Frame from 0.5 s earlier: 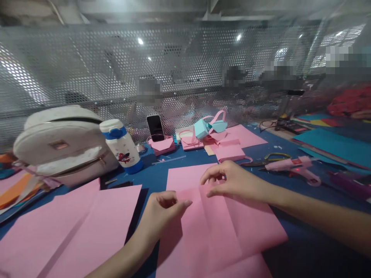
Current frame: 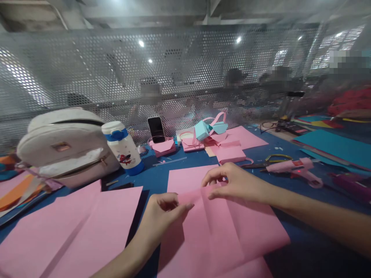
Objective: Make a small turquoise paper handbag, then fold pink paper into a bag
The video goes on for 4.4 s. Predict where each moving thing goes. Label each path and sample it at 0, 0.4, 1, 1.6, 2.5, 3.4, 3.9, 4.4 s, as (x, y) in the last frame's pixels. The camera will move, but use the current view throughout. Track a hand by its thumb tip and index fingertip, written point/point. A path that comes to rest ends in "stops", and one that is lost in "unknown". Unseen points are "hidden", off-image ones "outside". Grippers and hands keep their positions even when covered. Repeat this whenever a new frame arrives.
creased pink paper sheet: (225, 228) (225, 228) (224, 228) (224, 228) (224, 228) (214, 222) (215, 223) (216, 216)
left hand: (194, 202)/(183, 220) (192, 198)/(192, 202) (191, 198)/(190, 207) (192, 198)/(191, 206) (190, 199)/(192, 192) (178, 198)/(184, 195) (183, 199)/(189, 197) (191, 255)/(211, 247)
right hand: (209, 197)/(202, 192) (208, 197)/(201, 192) (208, 197)/(201, 191) (208, 196)/(201, 192) (209, 195)/(201, 191) (193, 191)/(193, 193) (194, 193)/(192, 196) (196, 193)/(193, 197)

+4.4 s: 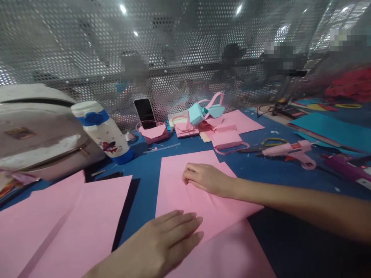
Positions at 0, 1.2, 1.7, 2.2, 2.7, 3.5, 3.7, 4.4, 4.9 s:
creased pink paper sheet: (210, 202) (211, 197) (204, 193) (207, 195) (213, 195) (184, 157) (193, 160) (196, 168) (194, 169)
left hand: (184, 242)/(205, 233) (210, 230)/(244, 219) (234, 226)/(262, 207) (238, 227)/(262, 206) (216, 228)/(225, 213) (169, 156)/(166, 150) (178, 162)/(172, 150) (178, 160)/(178, 154) (177, 159)/(176, 157)
right hand: (190, 179)/(186, 184) (189, 178)/(186, 182) (189, 178)/(186, 181) (188, 179)/(186, 183) (204, 159)/(195, 165) (227, 115)/(199, 136) (213, 134)/(206, 138) (213, 135)/(213, 134) (213, 136)/(214, 136)

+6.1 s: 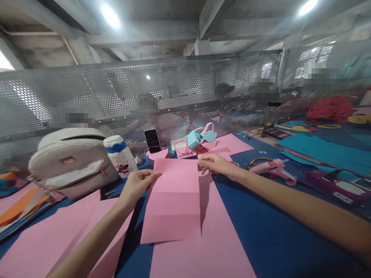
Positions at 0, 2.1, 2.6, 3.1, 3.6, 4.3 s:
creased pink paper sheet: (174, 197) (177, 216) (205, 238) (209, 240) (211, 245) (214, 244)
left hand: (165, 172)/(152, 184) (176, 182)/(163, 192) (206, 204)/(182, 208) (180, 218)/(159, 234) (172, 229)/(161, 257) (175, 234)/(191, 222)
right hand: (195, 166)/(198, 167) (198, 175)/(193, 170) (205, 193)/(208, 195) (209, 193)/(213, 195) (210, 195)/(214, 197) (204, 210)/(191, 214)

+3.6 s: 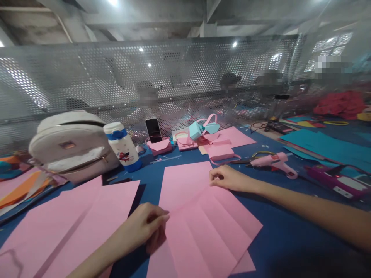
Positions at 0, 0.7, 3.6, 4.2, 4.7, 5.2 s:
creased pink paper sheet: (210, 230) (213, 229) (204, 198) (194, 201) stops
left hand: (172, 214)/(161, 238) (175, 219)/(190, 208) unknown
right hand: (210, 184)/(214, 187) (204, 198)/(191, 201) (205, 165)/(212, 166) (205, 170)/(207, 170) (206, 170)/(209, 177) (209, 171)/(210, 167)

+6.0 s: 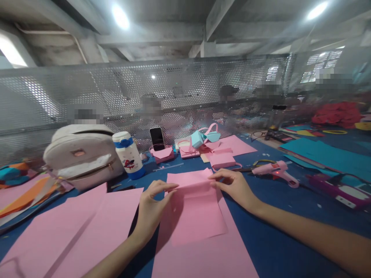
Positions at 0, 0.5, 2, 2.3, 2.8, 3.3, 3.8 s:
creased pink paper sheet: (197, 207) (200, 206) (203, 216) (201, 197) (198, 198) (208, 218) (201, 200)
left hand: (176, 189)/(178, 187) (183, 192)/(180, 197) (189, 206)/(190, 205) (175, 187)/(173, 194) (173, 184)/(171, 189) (181, 192)/(181, 197) (156, 176)/(172, 177)
right hand: (210, 182)/(209, 179) (212, 178)/(211, 174) (212, 176)/(216, 179) (217, 166)/(220, 170) (217, 169)/(217, 163) (188, 192)/(186, 191) (195, 165)/(198, 169)

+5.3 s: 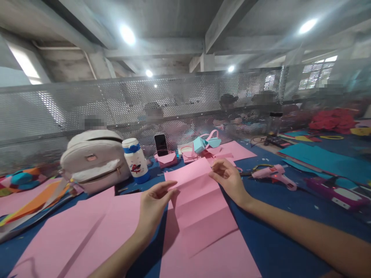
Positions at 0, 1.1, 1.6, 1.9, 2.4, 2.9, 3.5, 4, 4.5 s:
creased pink paper sheet: (200, 203) (199, 203) (199, 204) (200, 206) (201, 214) (202, 215) (202, 211) (199, 204) (199, 199)
left hand: (177, 188)/(176, 183) (173, 186)/(174, 188) (175, 188)/(174, 191) (177, 188)/(179, 189) (177, 189)/(181, 190) (178, 189)/(182, 195) (176, 186)/(178, 190) (184, 191)/(179, 181) (180, 190)/(168, 177)
right hand: (208, 172)/(212, 168) (207, 174)/(205, 172) (207, 174)/(208, 174) (202, 176)/(201, 178) (181, 187)/(181, 189) (207, 181)/(207, 185) (213, 172)/(213, 179) (208, 188)/(214, 194) (211, 183)/(219, 191)

